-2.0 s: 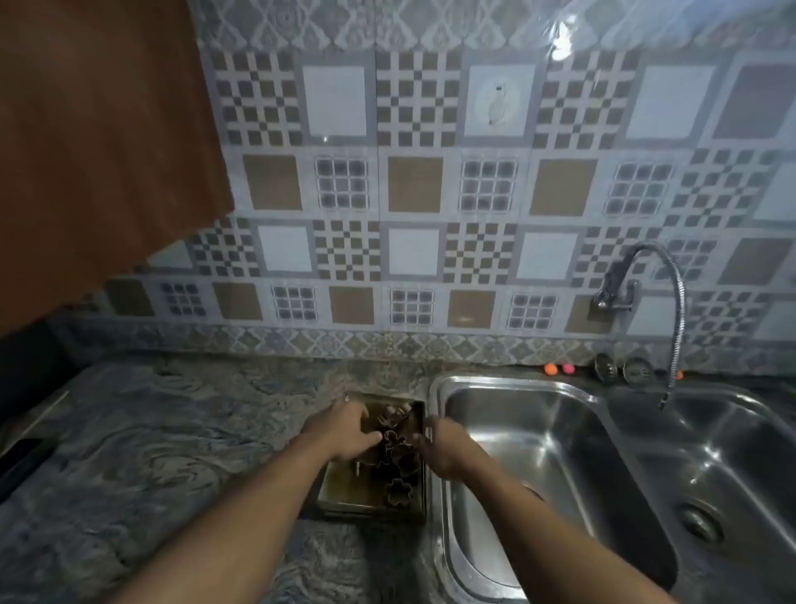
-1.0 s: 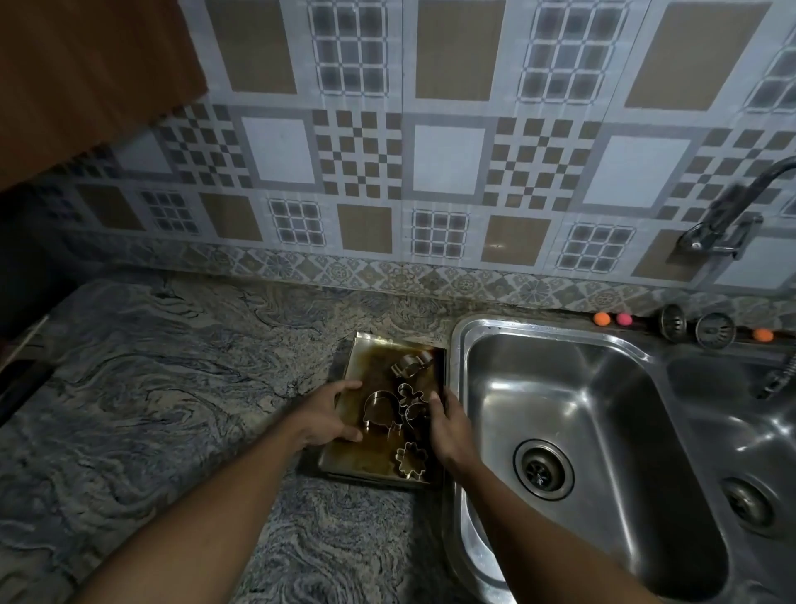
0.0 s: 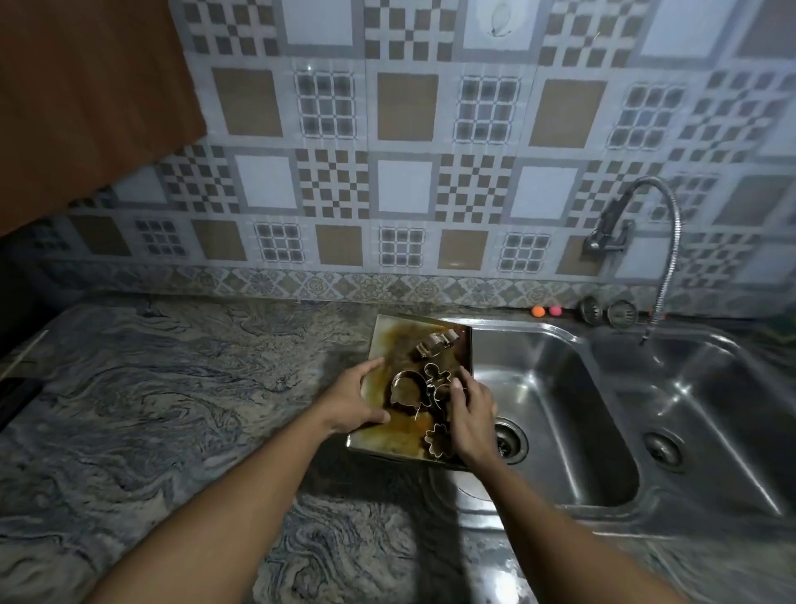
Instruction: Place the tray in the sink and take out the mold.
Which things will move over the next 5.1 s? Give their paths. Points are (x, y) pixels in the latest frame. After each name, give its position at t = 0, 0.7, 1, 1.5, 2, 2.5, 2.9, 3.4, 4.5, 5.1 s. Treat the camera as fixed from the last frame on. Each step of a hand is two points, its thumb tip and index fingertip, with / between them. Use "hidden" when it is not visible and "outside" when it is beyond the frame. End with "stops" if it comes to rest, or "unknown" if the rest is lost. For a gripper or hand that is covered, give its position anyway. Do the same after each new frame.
golden stained metal baking tray: (413, 389) (654, 433) (717, 428) (715, 426) (673, 442) (666, 448) stops
bunch of metal cookie molds: (428, 391) (428, 391) (428, 391) (428, 391) (428, 391) (428, 391) (428, 391) (428, 391) (428, 391) (707, 444)
left hand: (391, 419)/(383, 357) (629, 468)/(605, 396) (712, 461)/(673, 392) (727, 452)/(679, 398) (682, 458)/(644, 410) (673, 467)/(634, 410) (671, 465)/(633, 420) (679, 460)/(642, 422) (705, 447)/(674, 415) (699, 458)/(686, 433)
right hand: (457, 380)/(460, 365) (736, 430)/(709, 425) (789, 417)/(768, 413) (774, 408)/(753, 405) (724, 417)/(709, 420) (717, 422)/(705, 431) (717, 424)/(705, 434) (714, 420)/(711, 441) (720, 426)/(708, 420) (719, 477)/(716, 453)

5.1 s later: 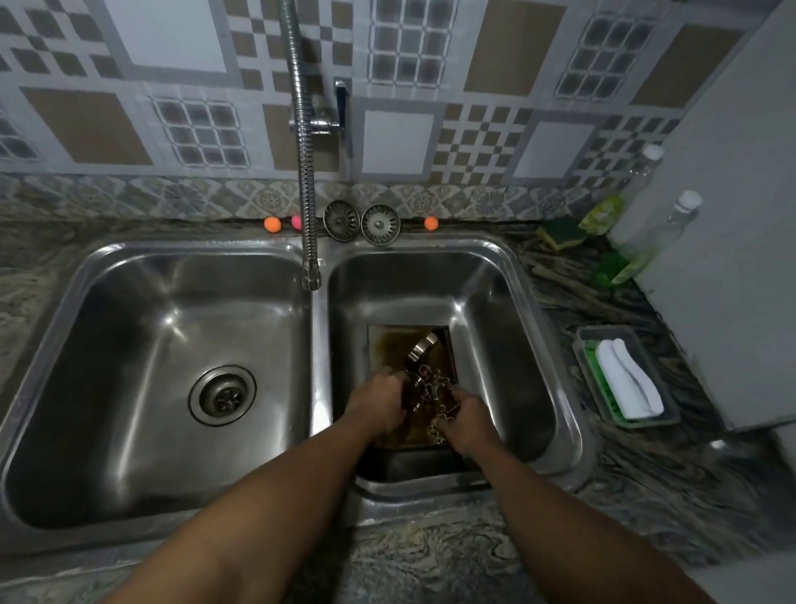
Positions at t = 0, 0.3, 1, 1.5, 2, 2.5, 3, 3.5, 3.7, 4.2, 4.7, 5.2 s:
bunch of metal cookie molds: (429, 387) (428, 381) (421, 376) (415, 382) (412, 389) (410, 392) (470, 377) (482, 387) (477, 394) (476, 395) (482, 421) (482, 421)
left hand: (406, 410)/(407, 377) (410, 404)/(426, 351) (396, 405)/(414, 362) (400, 408)/(411, 379) (401, 414)/(410, 386) (401, 418)/(407, 388) (461, 399)/(466, 371) (473, 393)/(476, 386) (478, 392)/(482, 379) (471, 389)/(473, 363) (417, 371)/(411, 353) (362, 374)/(368, 365)
right hand: (429, 425)/(443, 393) (420, 436)/(439, 375) (416, 413)/(428, 389) (425, 401)/(426, 385) (431, 401)/(425, 394) (433, 399)/(427, 392) (492, 395)/(492, 392) (492, 413)/(488, 398) (488, 414)/(489, 395) (489, 409)/(483, 405) (463, 399)/(458, 403) (462, 397)/(455, 391)

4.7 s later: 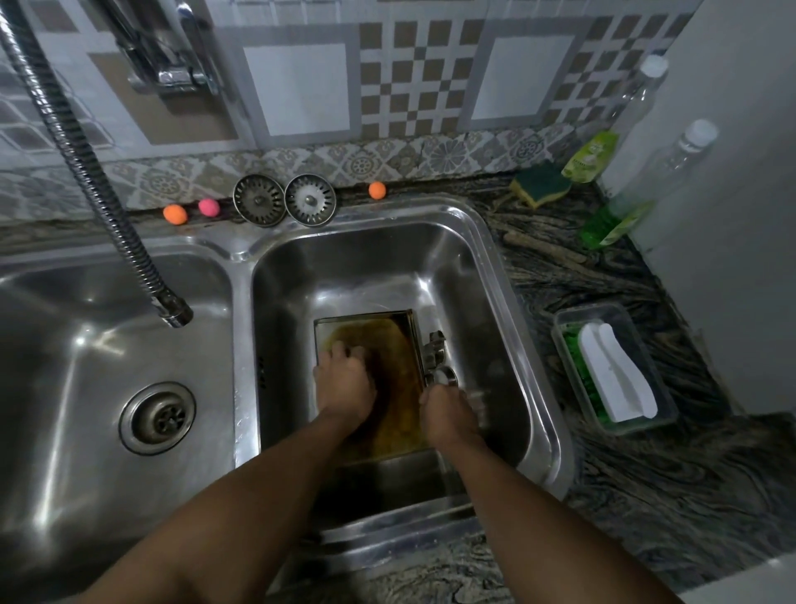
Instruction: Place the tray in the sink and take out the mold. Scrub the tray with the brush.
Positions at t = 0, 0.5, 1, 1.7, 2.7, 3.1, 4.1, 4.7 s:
golden stained metal baking tray: (373, 386) (369, 379) (377, 332) (389, 308) (395, 320) (374, 292) (357, 271) (355, 258)
white scrub brush with green bristles: (614, 371) (614, 371) (614, 371) hidden (602, 362) (518, 277) (379, 191) (331, 174)
left hand: (371, 374)/(365, 353) (308, 384)/(316, 372) (340, 385)/(319, 319) (350, 364)/(350, 309) (367, 374)/(362, 327) (348, 346)/(336, 309) (322, 312)/(267, 243) (285, 286)/(270, 223)
right hand: (428, 401)/(422, 406) (426, 399)/(419, 391) (440, 359)/(429, 356) (582, 343)/(588, 328) (621, 350)/(614, 331) (532, 261)/(529, 238) (387, 164)/(388, 147) (341, 152)/(342, 133)

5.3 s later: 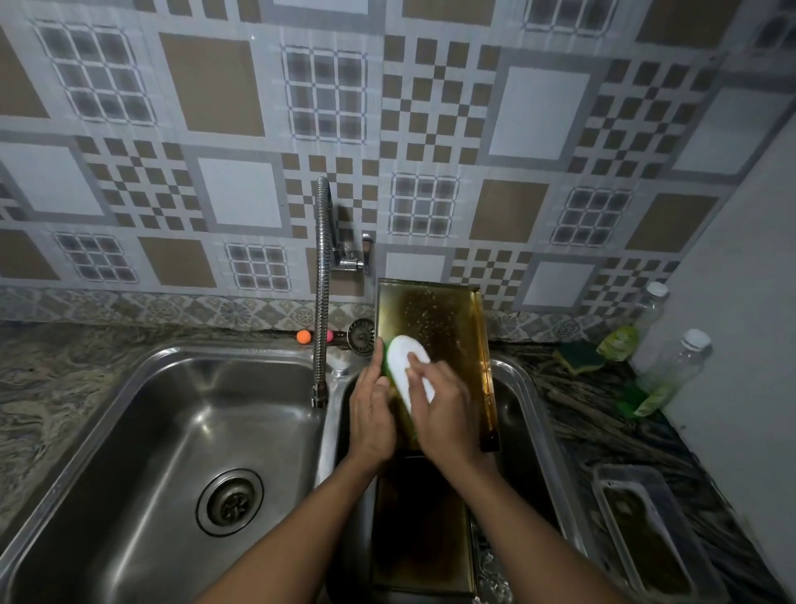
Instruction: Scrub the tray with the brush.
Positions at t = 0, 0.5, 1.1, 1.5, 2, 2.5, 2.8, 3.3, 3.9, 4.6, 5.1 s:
golden stained metal baking tray: (434, 366) (433, 344) (440, 325) (444, 332) (449, 335) (448, 338) (463, 344) (446, 341) (432, 339) (438, 375) (421, 362)
white scrub brush with green bristles: (409, 372) (412, 393) (436, 423) (466, 370) (437, 324) (420, 361) (432, 340) (442, 434) (501, 427) (507, 393) (474, 372)
left hand: (384, 374)/(380, 339) (388, 358)/(380, 320) (400, 358)/(380, 306) (403, 363)/(385, 311) (411, 363)/(393, 305) (394, 337)/(381, 303) (412, 349)/(401, 305) (388, 355)/(382, 308) (378, 371)/(381, 309) (396, 371)/(379, 326) (452, 363)/(448, 325)
right hand: (410, 370)/(408, 355) (409, 399)/(402, 378) (436, 424)/(429, 403) (474, 370)/(473, 349) (446, 322)/(445, 302) (422, 364)/(417, 342) (438, 338)/(435, 318) (442, 432)/(436, 410) (503, 416)/(499, 402) (487, 399)/(482, 398) (455, 406)/(452, 388)

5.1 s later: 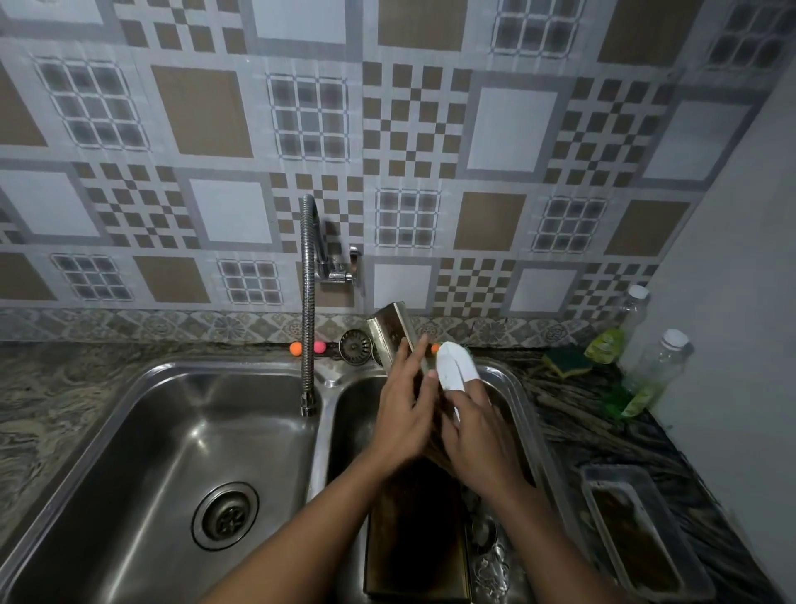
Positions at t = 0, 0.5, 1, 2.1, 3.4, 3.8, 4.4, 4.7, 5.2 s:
golden stained metal baking tray: (404, 367) (426, 416) (434, 454) (450, 443) (428, 396) (425, 403) (426, 403) (448, 417) (424, 395)
white scrub brush with green bristles: (458, 376) (508, 408) (632, 521) (477, 368) (420, 411) (477, 415) (497, 405) (467, 351) (429, 444)
left hand: (434, 367)/(430, 331) (397, 397)/(388, 353) (400, 429)/(390, 392) (413, 411)/(406, 370) (383, 363)/(380, 332) (381, 367)/(375, 337) (372, 366)/(365, 336) (404, 371)/(404, 340) (373, 363)/(367, 333)
right hand: (440, 410)/(438, 392) (515, 409)/(507, 402) (639, 508)/(636, 496) (485, 350)/(487, 337) (429, 394)/(428, 374) (481, 406)/(483, 387) (505, 398)/(507, 380) (477, 332)/(479, 321) (443, 434)/(440, 409)

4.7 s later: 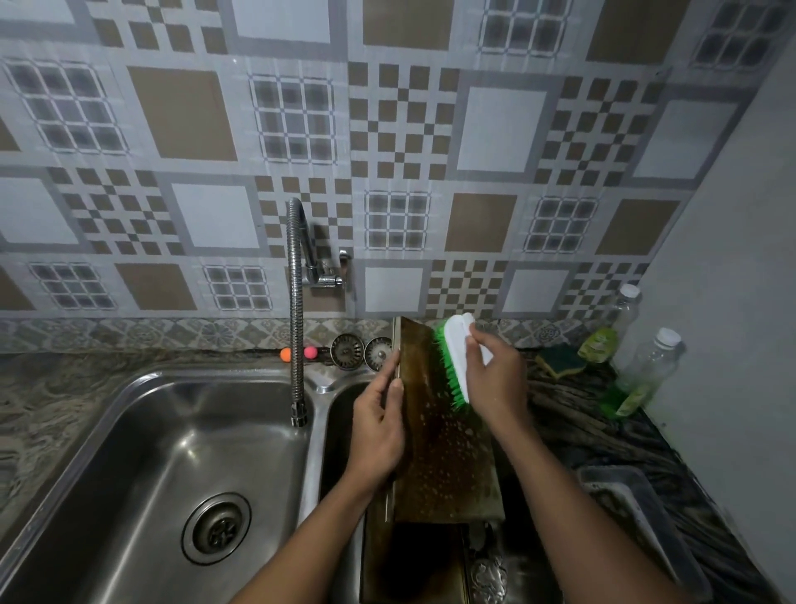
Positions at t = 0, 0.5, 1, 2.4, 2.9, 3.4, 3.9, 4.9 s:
golden stained metal baking tray: (442, 423) (417, 401) (410, 408) (454, 459) (317, 520) (151, 525) (181, 505) (166, 528)
white scrub brush with green bristles: (460, 355) (423, 452) (457, 464) (547, 446) (402, 485) (248, 507) (261, 500) (345, 459)
left hand: (396, 378)/(396, 346) (364, 370)/(357, 339) (360, 369)/(352, 341) (395, 489)/(406, 463) (274, 559)/(275, 508) (100, 563)/(130, 522) (140, 541)/(153, 520) (291, 480)/(297, 457)
right hand: (470, 336)/(472, 324) (437, 442)/(433, 416) (466, 456)/(464, 431) (522, 478)/(522, 452) (382, 509)/(380, 486) (229, 533)/(232, 515) (242, 524)/(241, 517) (346, 465)/(357, 443)

